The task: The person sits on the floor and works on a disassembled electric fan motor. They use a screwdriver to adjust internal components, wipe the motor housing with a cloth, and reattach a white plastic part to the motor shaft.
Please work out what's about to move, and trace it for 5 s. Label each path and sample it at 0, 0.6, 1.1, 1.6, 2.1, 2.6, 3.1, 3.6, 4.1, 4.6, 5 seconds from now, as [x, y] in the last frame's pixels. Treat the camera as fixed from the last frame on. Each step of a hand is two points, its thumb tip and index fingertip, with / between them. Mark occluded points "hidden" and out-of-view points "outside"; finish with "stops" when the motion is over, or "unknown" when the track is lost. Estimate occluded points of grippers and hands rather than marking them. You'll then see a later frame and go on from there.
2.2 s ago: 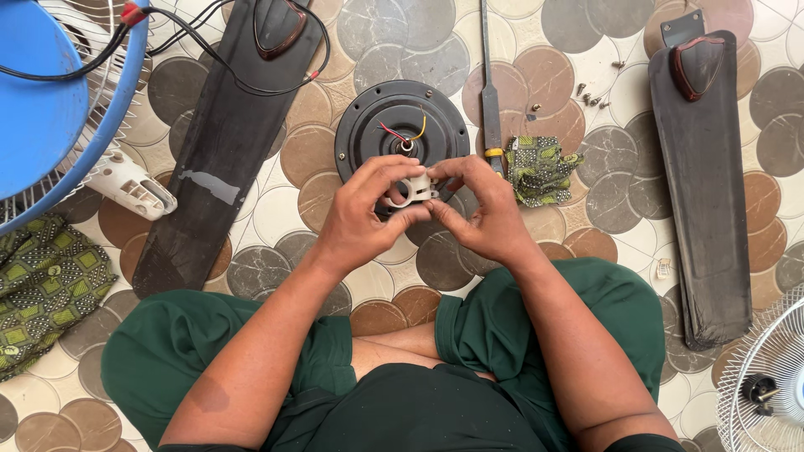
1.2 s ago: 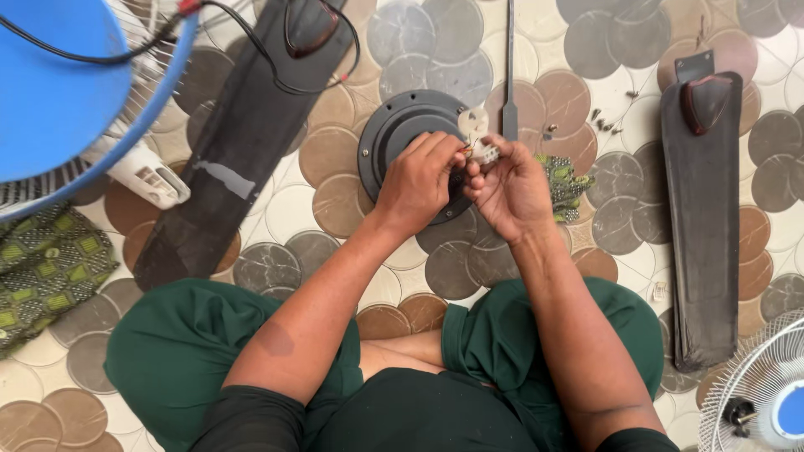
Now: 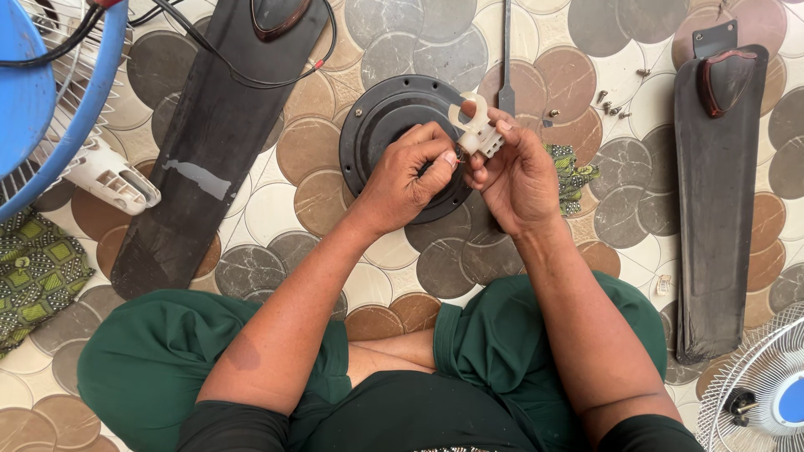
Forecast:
white plastic connector bracket: [475, 127] [469, 133] [458, 140] [441, 155] [430, 157] [427, 153] [423, 147] [422, 147] [427, 141] [416, 151] [413, 159]
left hand: [454, 160]/[451, 166] [448, 151]/[445, 169] [439, 168]/[437, 140] [426, 177]/[436, 152] [423, 178]/[441, 137] [427, 180]/[419, 151] [410, 174]/[429, 124] [406, 164]/[426, 119] [412, 167]/[420, 142] [420, 183]/[429, 141] [412, 154]/[423, 127]
right hand: [508, 126]/[470, 109] [500, 141]/[481, 116] [490, 151]/[471, 126] [472, 170]/[457, 144] [455, 175]/[459, 141] [454, 174]/[456, 147] [450, 160]/[444, 140] [452, 157]/[444, 126] [454, 143]/[447, 125] [432, 164]/[446, 140] [427, 178]/[444, 153]

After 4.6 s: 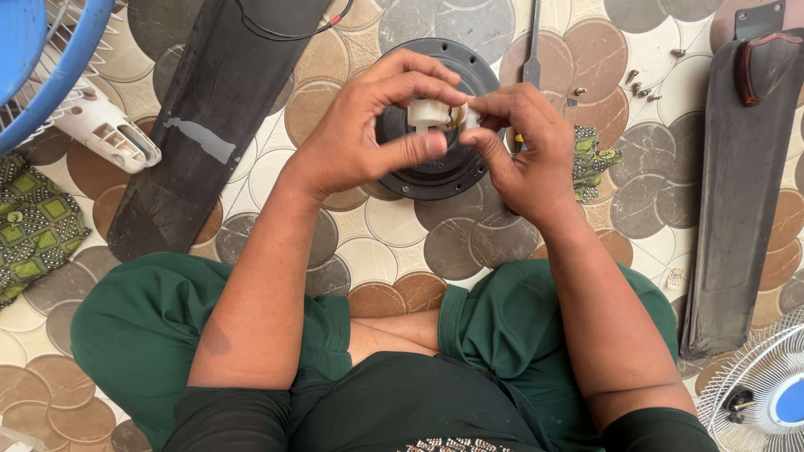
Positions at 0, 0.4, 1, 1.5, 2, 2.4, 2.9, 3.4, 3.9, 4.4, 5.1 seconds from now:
white plastic connector bracket: [442, 116] [436, 125] [441, 119] [441, 110] [456, 134] [465, 126] [517, 98] [557, 65] [558, 41] [608, 23] [516, 67]
round black fan motor: [433, 118] [433, 118] [433, 118] [433, 118] [434, 122] [439, 122] [453, 121] [490, 96] [469, 118] [497, 92] [457, 81]
left hand: [444, 151]/[458, 104] [437, 119]/[451, 90] [438, 120]/[436, 103] [421, 92]/[418, 40] [407, 158]/[396, 77] [413, 150]/[387, 69] [429, 103]/[417, 128] [478, 151]/[459, 133] [485, 164]/[438, 157] [520, 196]/[465, 106] [462, 124]/[405, 101]
right hand: [456, 132]/[474, 106] [450, 148]/[469, 121] [445, 148]/[475, 136] [458, 132]/[482, 122] [467, 145]/[461, 80] [457, 142]/[502, 61] [488, 106]/[519, 59] [528, 80]/[551, 33] [540, 51]/[529, 18] [598, 26]/[575, 6] [488, 80]/[507, 28]

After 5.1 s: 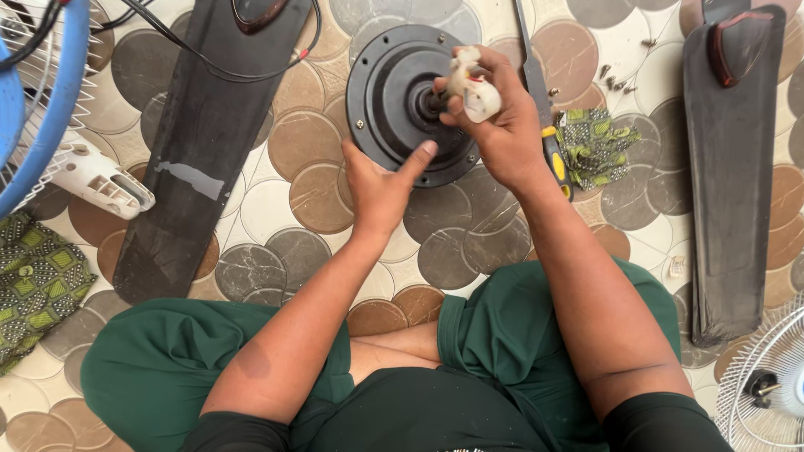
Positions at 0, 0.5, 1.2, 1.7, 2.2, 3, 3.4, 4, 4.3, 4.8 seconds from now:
white plastic connector bracket: [472, 85] [469, 112] [444, 109] [431, 107] [428, 103] [436, 105] [431, 99] [431, 84] [428, 91] [427, 112]
left hand: [431, 144]/[375, 127] [420, 145]/[368, 114] [418, 149]/[358, 102] [419, 142]/[412, 101] [442, 140]/[421, 83] [428, 114]/[426, 75] [422, 106]/[420, 81] [407, 90]/[405, 67] [406, 94]/[403, 80] [407, 107]/[406, 95]
right hand: [447, 100]/[460, 49] [494, 129]/[439, 105] [459, 138]/[469, 62] [459, 106]/[452, 73] [473, 100]/[455, 74] [471, 100]/[461, 78] [466, 106]/[465, 82] [459, 101]/[467, 77] [464, 100]/[465, 81] [463, 103]/[461, 87]

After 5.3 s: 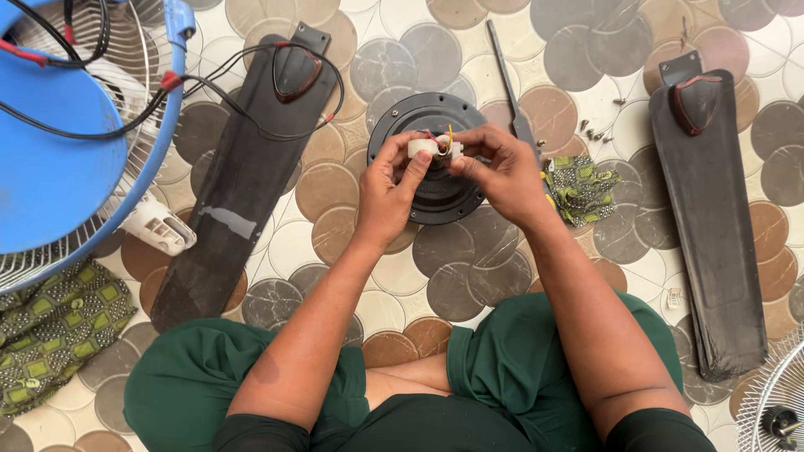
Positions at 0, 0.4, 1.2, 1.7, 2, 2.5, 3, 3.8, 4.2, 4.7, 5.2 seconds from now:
white plastic connector bracket: [435, 149] [433, 152] [432, 155] [437, 172] [435, 179] [429, 161] [493, 106] [479, 118] [464, 128] [447, 151] [435, 157]
left hand: [425, 155]/[425, 139] [423, 150]/[411, 117] [412, 139]/[414, 108] [424, 159]/[427, 153] [420, 166]/[425, 160] [434, 190]/[428, 127] [435, 162]/[443, 133] [449, 140]/[456, 131] [451, 152]/[448, 147] [441, 161]/[444, 144] [433, 169]/[425, 119]
right hand: [452, 165]/[450, 141] [449, 160]/[458, 130] [453, 156]/[459, 140] [464, 158]/[460, 147] [459, 163]/[456, 151] [449, 170]/[446, 139] [516, 117]/[511, 109] [496, 137]/[501, 114] [486, 140]/[483, 116] [471, 155]/[471, 123] [460, 164]/[456, 135]

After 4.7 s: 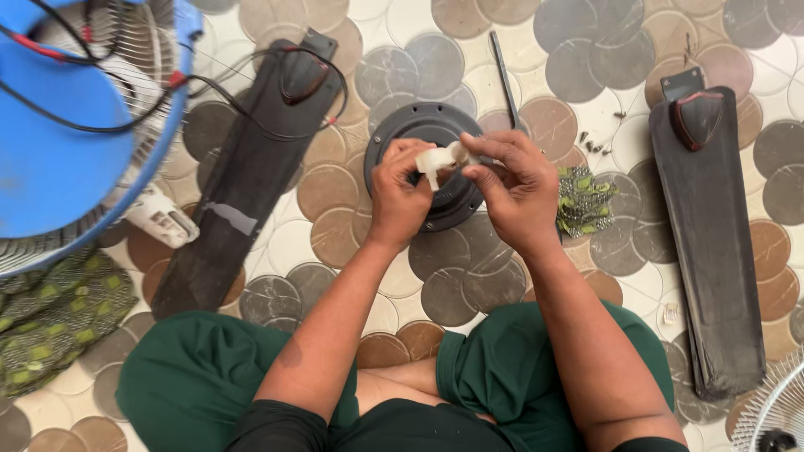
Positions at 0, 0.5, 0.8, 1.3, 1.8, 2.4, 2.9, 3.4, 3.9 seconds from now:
white plastic connector bracket: [442, 159] [431, 164] [431, 164] [427, 166] [429, 158] [431, 161] stops
left hand: [437, 168]/[440, 151] [428, 176]/[422, 125] [430, 167]/[406, 106] [438, 170]/[426, 103] [430, 159]/[433, 134] [432, 169]/[437, 146] [429, 172]/[434, 149] [429, 180]/[435, 149] [422, 174]/[435, 147]
right hand: [467, 164]/[467, 132] [456, 172]/[452, 144] [455, 173]/[455, 145] [452, 173]/[450, 146] [451, 173]/[455, 148] [455, 176]/[460, 155] [454, 178]/[459, 159] stops

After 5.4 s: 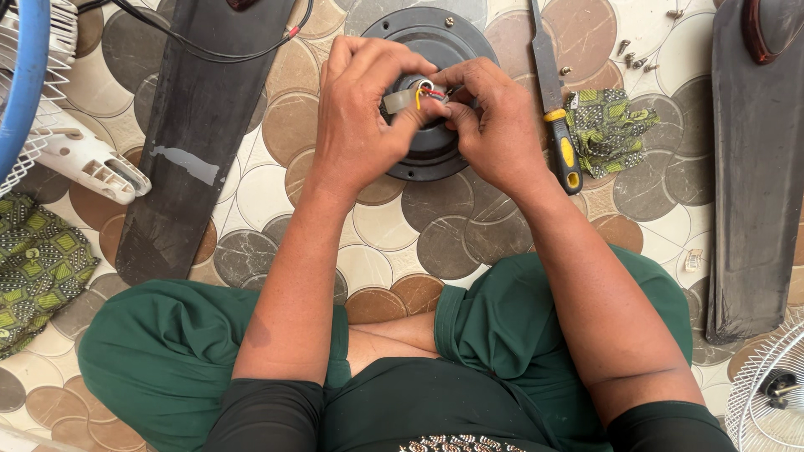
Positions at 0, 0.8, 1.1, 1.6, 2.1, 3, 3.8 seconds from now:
white plastic connector bracket: [412, 100] [406, 99] [410, 75] [395, 95] [395, 95] [412, 123] [415, 127]
round black fan motor: [425, 94] [398, 92] [396, 91] [413, 92] [427, 90] [446, 76] [449, 75]
left hand: [441, 105]/[424, 78] [411, 99]/[407, 77] [407, 100]/[408, 74] [422, 90]/[402, 70] [390, 89]/[381, 71] [422, 143]/[399, 106] [429, 149]/[402, 107]
right hand: [448, 106]/[440, 83] [415, 115]/[422, 96] [376, 151]/[389, 144] [415, 122]/[482, 21] [436, 93]/[481, 56] [437, 118]/[491, 65] [439, 120]/[496, 70]

